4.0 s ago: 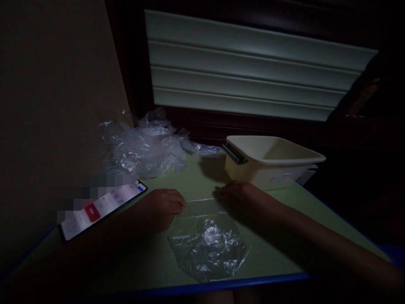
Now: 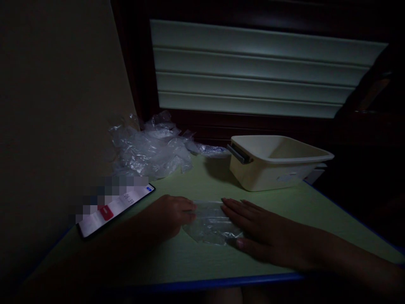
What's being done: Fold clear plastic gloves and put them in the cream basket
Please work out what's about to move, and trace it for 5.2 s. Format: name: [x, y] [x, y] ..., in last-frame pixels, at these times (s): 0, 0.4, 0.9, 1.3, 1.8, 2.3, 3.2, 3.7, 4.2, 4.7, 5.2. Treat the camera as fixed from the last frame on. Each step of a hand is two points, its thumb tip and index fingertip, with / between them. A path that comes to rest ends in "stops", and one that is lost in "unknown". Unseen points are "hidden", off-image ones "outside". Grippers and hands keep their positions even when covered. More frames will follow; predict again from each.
clear plastic glove: [211, 223] [212, 223] [212, 222] [209, 207] [208, 206] [209, 211] [201, 211] [202, 206] [212, 203] [215, 205] [208, 202]
left hand: [179, 216]/[192, 221] [178, 216]/[195, 221] [181, 214]/[195, 219] [193, 205]/[192, 181] [190, 203]/[192, 200] [188, 207]/[193, 207] [184, 219]/[193, 220] [187, 220]/[194, 217] [190, 224]/[198, 215] [190, 219]/[196, 217] [191, 215]/[202, 212]
right hand: [235, 248]/[221, 210] [245, 228]/[228, 209] [224, 206]/[225, 206] [227, 195]/[228, 198] [225, 201]/[221, 186] [228, 203]/[227, 205] [217, 261]/[203, 212] [218, 232]/[207, 203] [194, 236]/[196, 201] [239, 224]/[235, 197] [218, 224]/[207, 213]

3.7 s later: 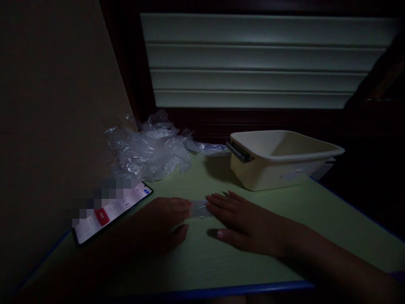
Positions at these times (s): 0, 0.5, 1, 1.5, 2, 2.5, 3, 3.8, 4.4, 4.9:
clear plastic glove: [200, 209] [211, 205] [214, 207] [206, 204] [208, 210] [210, 205] [211, 200] [207, 207] stops
left hand: [184, 224]/[193, 220] [188, 228]/[197, 218] [188, 223]/[195, 220] [188, 220]/[200, 215] [187, 231]/[210, 231] [205, 221]/[210, 219] [206, 214]/[203, 222] [203, 212]/[195, 221] [202, 215]/[205, 214] [205, 219]/[205, 216]
right hand: [216, 237]/[206, 205] [192, 242]/[195, 203] [240, 227]/[236, 198] [217, 228]/[206, 216] [224, 225]/[211, 218] [228, 220]/[215, 218] [217, 225]/[219, 219] [213, 221]/[222, 224] [213, 221]/[210, 217] [216, 220]/[211, 219]

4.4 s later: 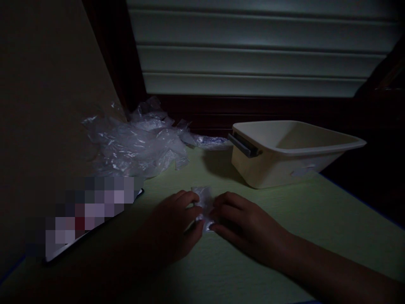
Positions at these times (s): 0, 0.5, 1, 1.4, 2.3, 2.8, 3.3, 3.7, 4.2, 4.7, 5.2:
clear plastic glove: [204, 208] [206, 206] [207, 207] [206, 204] [211, 212] [209, 221] [210, 223] [209, 223] [208, 223] [207, 223] [205, 211]
left hand: [200, 219]/[204, 218] [204, 223]/[204, 220] [203, 221]/[204, 218] [205, 227]/[206, 215] [198, 211]/[198, 215] [196, 215]/[201, 212] [198, 215]/[204, 206] [199, 214]/[207, 199] [203, 225]/[199, 224] [200, 219]/[197, 214] [199, 202]/[195, 202]
right hand: [213, 227]/[210, 221] [216, 225]/[210, 224] [223, 230]/[210, 222] [220, 222]/[213, 224] [219, 215]/[214, 212] [215, 219]/[213, 223] [216, 218]/[213, 219] [217, 220]/[209, 218] [216, 223]/[209, 224] [212, 211]/[207, 209] [213, 201]/[214, 206]

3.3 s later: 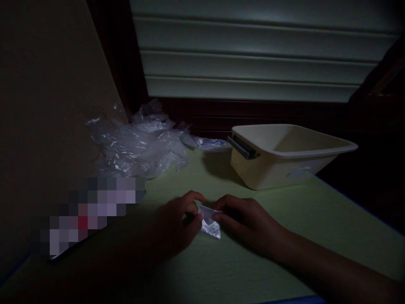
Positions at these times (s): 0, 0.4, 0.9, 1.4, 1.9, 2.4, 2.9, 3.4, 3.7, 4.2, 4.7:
clear plastic glove: [209, 222] [208, 222] [208, 223] [206, 222] [205, 211] [200, 201] [204, 199] [205, 205] [203, 201] [204, 199] [222, 178]
left hand: [198, 215]/[204, 206] [199, 214]/[206, 200] [203, 224]/[198, 224] [200, 219]/[197, 214] [199, 202]/[195, 202] [196, 193]/[196, 192] [201, 206]/[198, 202] [200, 197]/[199, 200] [197, 194]/[197, 198] [195, 192]/[193, 192] [187, 191]/[188, 195]
right hand: [215, 218]/[213, 218] [216, 219]/[209, 218] [216, 223]/[208, 224] [211, 211]/[207, 209] [213, 201]/[213, 206] [206, 197]/[205, 199] [208, 193]/[208, 195] [209, 193]/[207, 196] [207, 194]/[205, 197] [209, 193]/[208, 196] [238, 172]/[232, 176]

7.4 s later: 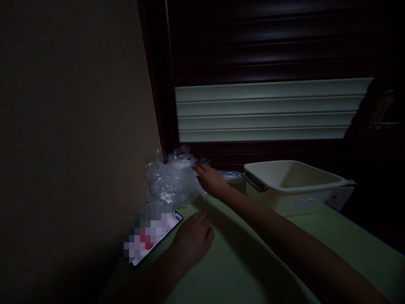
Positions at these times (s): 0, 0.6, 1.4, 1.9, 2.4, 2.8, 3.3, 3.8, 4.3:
clear plastic glove: [190, 169] [187, 155] [221, 221] [227, 257] [230, 237] [229, 240] [232, 246] [231, 240] [243, 250]
left hand: [210, 228]/[213, 226] [211, 225]/[213, 223] [203, 202]/[202, 207] [218, 219]/[211, 226] [216, 213]/[209, 206] [211, 218]/[205, 205] [220, 232]/[220, 221] [217, 231]/[214, 218] [216, 230]/[213, 218]
right hand: [199, 178]/[193, 169] [202, 144]/[199, 144] [240, 202]/[242, 206] [235, 204]/[234, 207] [237, 204]/[238, 210] [241, 214]/[235, 208] [237, 219]/[230, 216] [251, 242]/[250, 248] [247, 233]/[264, 246]

